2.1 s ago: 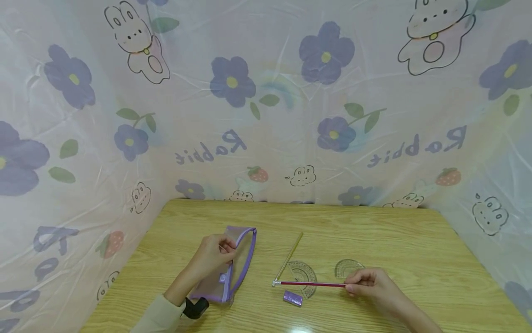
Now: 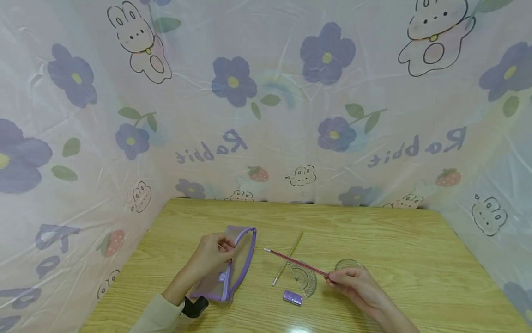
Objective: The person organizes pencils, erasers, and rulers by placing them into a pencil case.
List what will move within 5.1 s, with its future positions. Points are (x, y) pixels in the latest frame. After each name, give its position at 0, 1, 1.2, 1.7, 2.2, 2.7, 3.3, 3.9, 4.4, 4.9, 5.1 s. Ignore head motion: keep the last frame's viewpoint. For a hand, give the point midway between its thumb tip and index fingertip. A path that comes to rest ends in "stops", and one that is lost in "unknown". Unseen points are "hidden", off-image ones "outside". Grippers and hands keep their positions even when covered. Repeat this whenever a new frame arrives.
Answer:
red pencil: (298, 263) (288, 258) (284, 259) (278, 253) (273, 248) (268, 248) (262, 250) (255, 252) (248, 254) (244, 256) (243, 256)
right hand: (334, 280) (322, 277) (317, 276) (306, 271) (297, 267) (288, 265) (276, 269) (263, 271) (252, 274) (247, 275) (245, 275)

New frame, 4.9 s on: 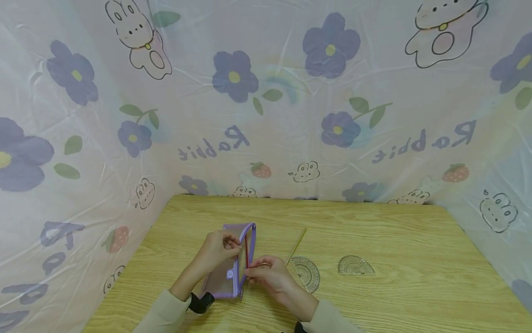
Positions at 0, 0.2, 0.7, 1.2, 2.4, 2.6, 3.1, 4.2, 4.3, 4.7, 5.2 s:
right hand: (249, 272) (248, 271) (245, 273) (243, 275) (246, 272) (248, 270) (257, 265) (290, 263) (292, 263) (299, 268) (303, 279)

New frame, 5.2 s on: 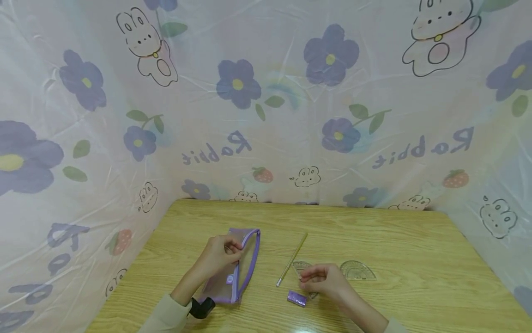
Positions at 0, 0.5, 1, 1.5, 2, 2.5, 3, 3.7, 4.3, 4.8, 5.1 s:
purple eraser: (297, 299) (297, 299) (297, 299) (296, 297) (296, 297) (296, 298) (296, 296) (294, 289) (290, 282) (289, 280) (286, 278)
right hand: (304, 283) (306, 290) (307, 295) (306, 301) (304, 305) (304, 305) (303, 302) (301, 295) (296, 287) (295, 285) (293, 283)

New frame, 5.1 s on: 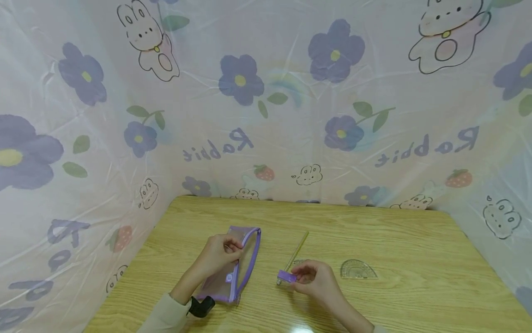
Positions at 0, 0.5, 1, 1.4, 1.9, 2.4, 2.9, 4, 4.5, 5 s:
purple eraser: (288, 277) (279, 274) (270, 270) (261, 271) (251, 272) (246, 273) (243, 274) (244, 280) stops
right hand: (294, 282) (285, 278) (276, 276) (267, 276) (256, 276) (251, 277) (247, 277) (253, 274) (258, 271) (263, 270)

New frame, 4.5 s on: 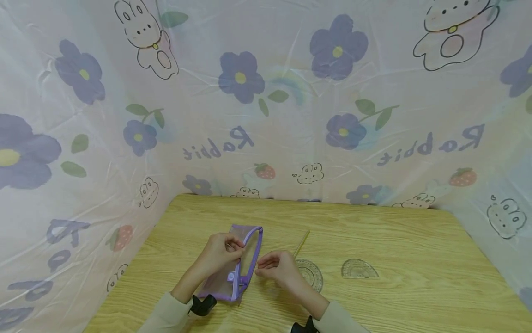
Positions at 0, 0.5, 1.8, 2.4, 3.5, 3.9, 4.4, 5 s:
right hand: (259, 271) (264, 270) (285, 273) (296, 273) (311, 276) (314, 279) stops

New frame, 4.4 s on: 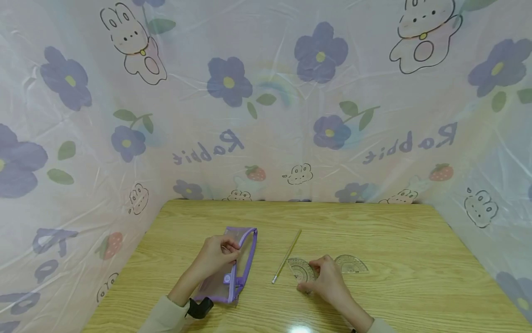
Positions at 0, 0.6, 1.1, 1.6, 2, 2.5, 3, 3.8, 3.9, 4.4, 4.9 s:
clear plastic protractor: (302, 273) (302, 272) (302, 271) (304, 270) (306, 270) (309, 270) (309, 270) (301, 267) (298, 267) (286, 260) (272, 255)
right hand: (307, 280) (306, 278) (308, 278) (310, 275) (311, 274) (317, 273) (319, 273) (313, 265) (311, 264) (298, 259) (285, 254)

